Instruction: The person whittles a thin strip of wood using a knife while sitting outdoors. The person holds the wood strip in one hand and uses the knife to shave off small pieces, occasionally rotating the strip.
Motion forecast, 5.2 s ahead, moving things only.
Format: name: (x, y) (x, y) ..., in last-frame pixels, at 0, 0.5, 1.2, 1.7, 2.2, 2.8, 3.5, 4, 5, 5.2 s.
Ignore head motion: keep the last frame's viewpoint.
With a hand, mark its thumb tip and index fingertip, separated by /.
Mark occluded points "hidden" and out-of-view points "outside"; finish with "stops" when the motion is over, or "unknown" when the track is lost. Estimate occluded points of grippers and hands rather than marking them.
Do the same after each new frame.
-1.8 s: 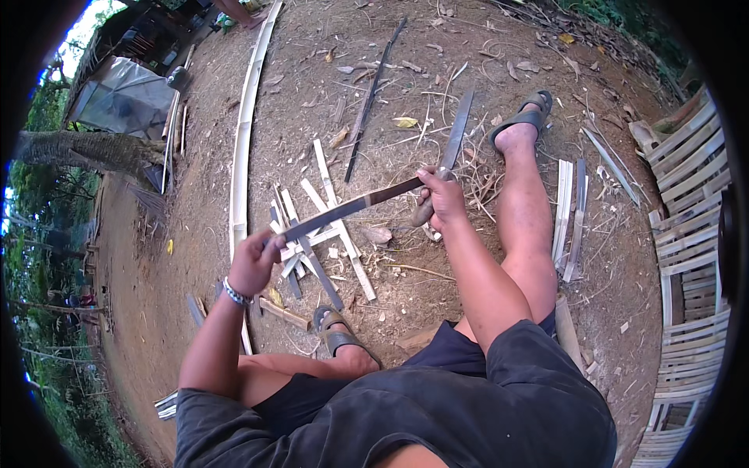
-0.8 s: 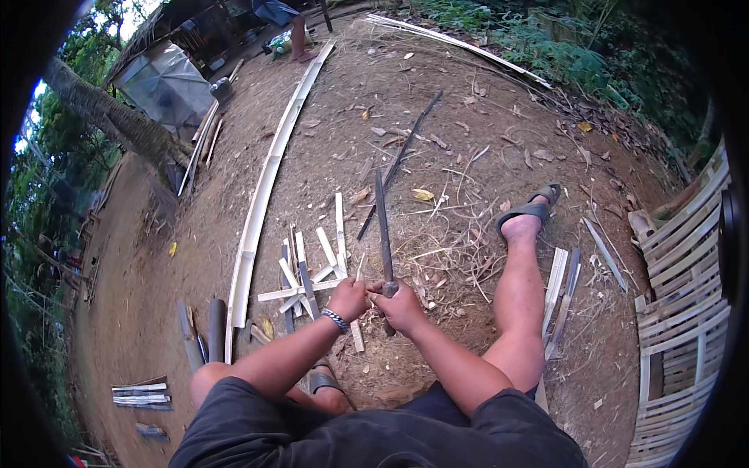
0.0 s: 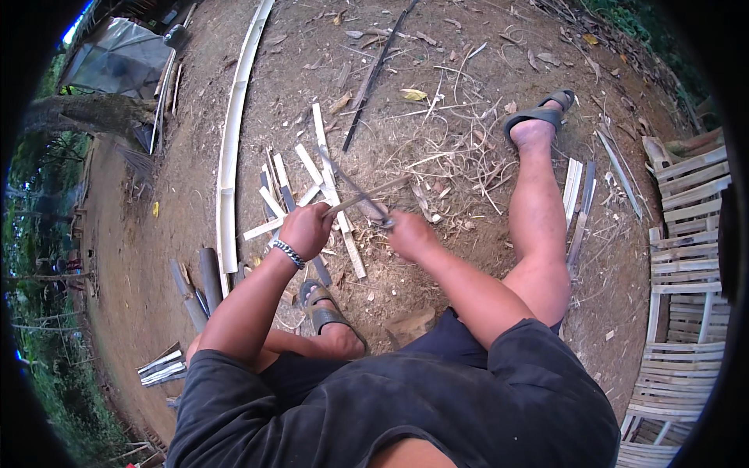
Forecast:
large knife with wooden handle: (363, 197) (370, 206) (353, 200) (406, 203) (418, 192) (368, 206) (411, 200) (350, 208) (352, 208) (405, 200)
left hand: (332, 214)/(324, 219) (337, 211)/(329, 217) (338, 213)/(329, 217) (338, 213)/(331, 220) (318, 209)/(321, 219) (316, 219)/(320, 230) (320, 221)/(321, 227) (321, 220)/(321, 228) (318, 217)/(321, 218) (324, 213)/(327, 214)
right hand: (395, 239)/(392, 230) (393, 240)/(388, 229) (389, 237)/(384, 222) (418, 235)/(417, 222) (427, 232)/(428, 230) (399, 241)/(399, 237) (432, 233)/(434, 231) (389, 247)/(385, 231) (403, 244)/(399, 236) (423, 237)/(420, 228)

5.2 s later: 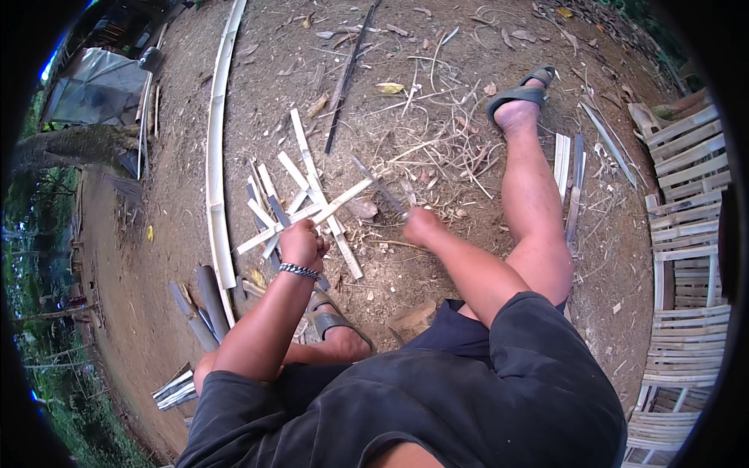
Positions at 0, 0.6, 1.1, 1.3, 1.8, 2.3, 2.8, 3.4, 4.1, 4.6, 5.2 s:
large knife with wooden handle: (389, 197) (397, 197) (361, 211) (357, 206) (370, 194) (379, 208) (332, 202) (389, 187) (360, 210) (355, 200) (386, 188)
left hand: (308, 222)/(311, 223) (305, 227)/(309, 217) (326, 240)/(322, 230) (323, 236)/(321, 227) (314, 238)/(315, 229) (310, 234)/(311, 227) (308, 216)/(302, 232) (306, 210)/(302, 226) (294, 220)/(303, 222) stops
right hand: (412, 231)/(408, 223) (409, 232)/(412, 228) (387, 236)/(382, 225) (392, 227)/(382, 218) (405, 223)/(395, 217) (408, 226)/(406, 220) (376, 229)/(366, 216) (413, 215)/(405, 205) (386, 228)/(384, 218) (380, 231)/(374, 217) (402, 224)/(405, 218)

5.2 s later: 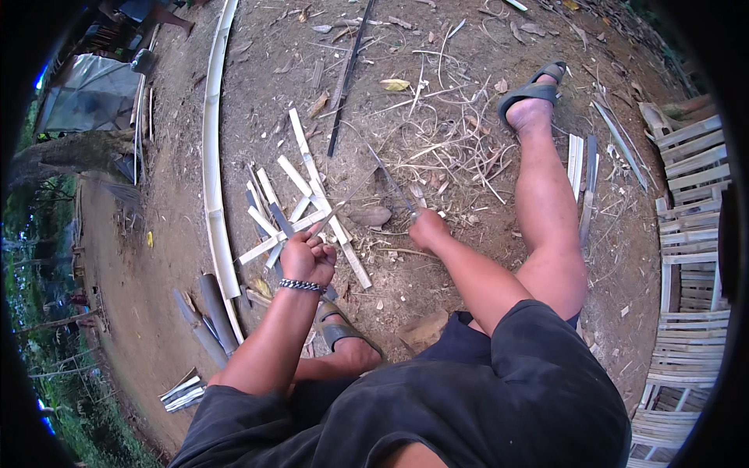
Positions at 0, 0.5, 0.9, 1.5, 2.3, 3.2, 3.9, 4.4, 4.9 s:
large knife with wooden handle: (398, 191) (397, 191) (398, 203) (401, 211) (420, 214) (422, 235) stops
bamboo strip with one dark side: (337, 208) (322, 164) (458, 165) (595, 205) (595, 205) hidden hidden hidden hidden
left hand: (307, 235)/(318, 225) (305, 218)/(307, 201) (416, 237)/(427, 210) (538, 310)/(545, 265) (285, 198)/(277, 184) (319, 185)/(310, 174) (375, 158)/(375, 135) (363, 136)/(357, 113) (342, 184)/(339, 153)
right hand: (415, 229)/(418, 222) (409, 228)/(413, 222) (413, 245)/(417, 236) (418, 257)/(421, 247) (443, 254)/(450, 232) (261, 446)/(263, 378) unknown

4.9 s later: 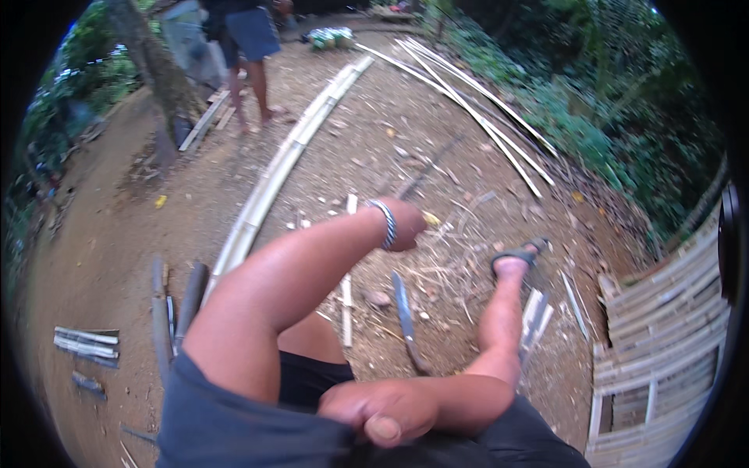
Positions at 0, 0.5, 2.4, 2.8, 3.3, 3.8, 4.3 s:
left hand: (411, 247)/(414, 232) (524, 395)/(532, 373) unknown
right hand: (356, 449)/(320, 462) (438, 315)/(442, 307) (444, 225)/(443, 223) (418, 231)/(414, 226) (411, 241)/(403, 230) (430, 239)/(426, 233) (413, 346)/(419, 337)

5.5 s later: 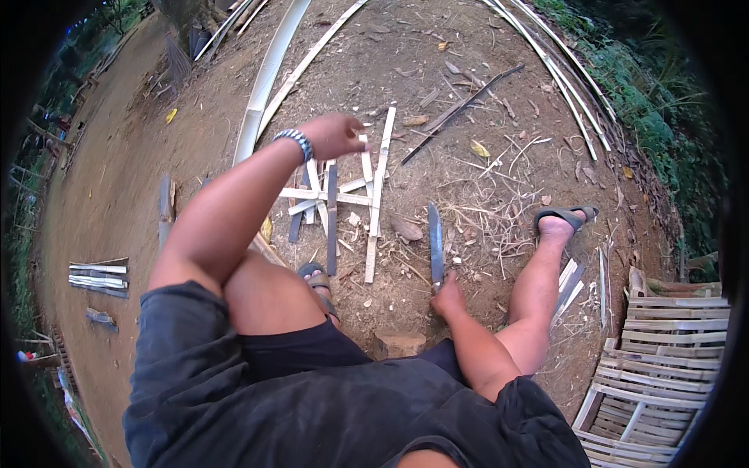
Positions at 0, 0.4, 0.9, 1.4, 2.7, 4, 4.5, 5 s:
large knife with wooden handle: (437, 257) (440, 262) (439, 258) (464, 246) (515, 238) (416, 231) (417, 238) (422, 236)
bamboo strip with one dark side: (331, 208) (331, 208) (338, 205) (429, 212) (479, 211) (411, 230) stops
left hand: (370, 150)/(358, 130) (337, 174)/(324, 172) (342, 164)/(338, 172) (424, 141)/(427, 146) (457, 177)/(454, 164) (383, 225)/(372, 222) (386, 232)/(374, 229) (384, 231)/(375, 227)
right hand: (435, 296)/(449, 276) (435, 289)/(443, 278) (427, 285)/(429, 287) (430, 275)/(434, 272) (461, 268)/(468, 257) (418, 268)/(422, 256) (418, 272)/(421, 255) (425, 266)/(426, 253)

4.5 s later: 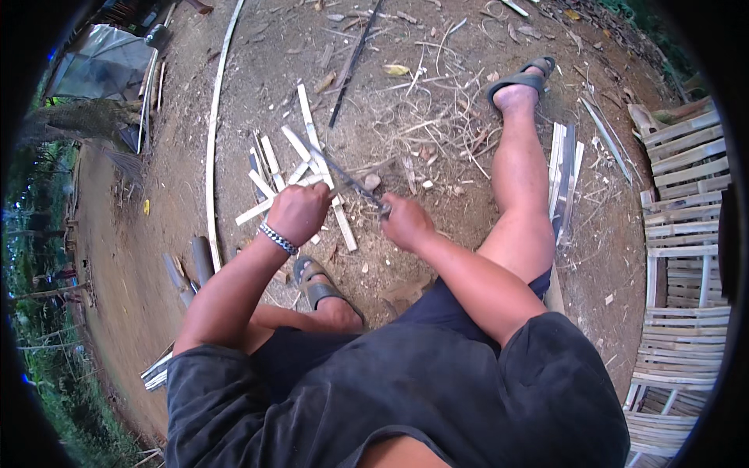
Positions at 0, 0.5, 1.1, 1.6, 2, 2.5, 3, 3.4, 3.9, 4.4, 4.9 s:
large knife with wooden handle: (357, 187) (369, 183) (393, 177) (406, 172) (403, 170) (357, 175) (371, 176) (407, 177) (366, 178) (365, 185) (391, 191)
bamboo strip with one dark side: (339, 188) (338, 187) (338, 183) (339, 175) (348, 170) (347, 173) (349, 167) (347, 164) (352, 176) stops
left hand: (329, 197)/(317, 200) (326, 196)/(317, 198) (323, 199)/(311, 201) (323, 190)/(311, 194) (314, 177)/(312, 203) (316, 179)/(313, 206) (318, 170)/(317, 197) (309, 167)/(315, 191) (313, 191)/(320, 203) (314, 196)/(325, 208) (324, 190)/(336, 203)
right hand: (392, 217)/(391, 199) (401, 208)/(399, 194) (413, 209)/(409, 199) (424, 209)/(424, 203) (413, 207)/(414, 200) (392, 208)/(388, 197) (404, 208)/(403, 200) (429, 210)/(430, 204) (396, 216)/(393, 203) (408, 217)/(401, 208) (418, 215)/(417, 211)

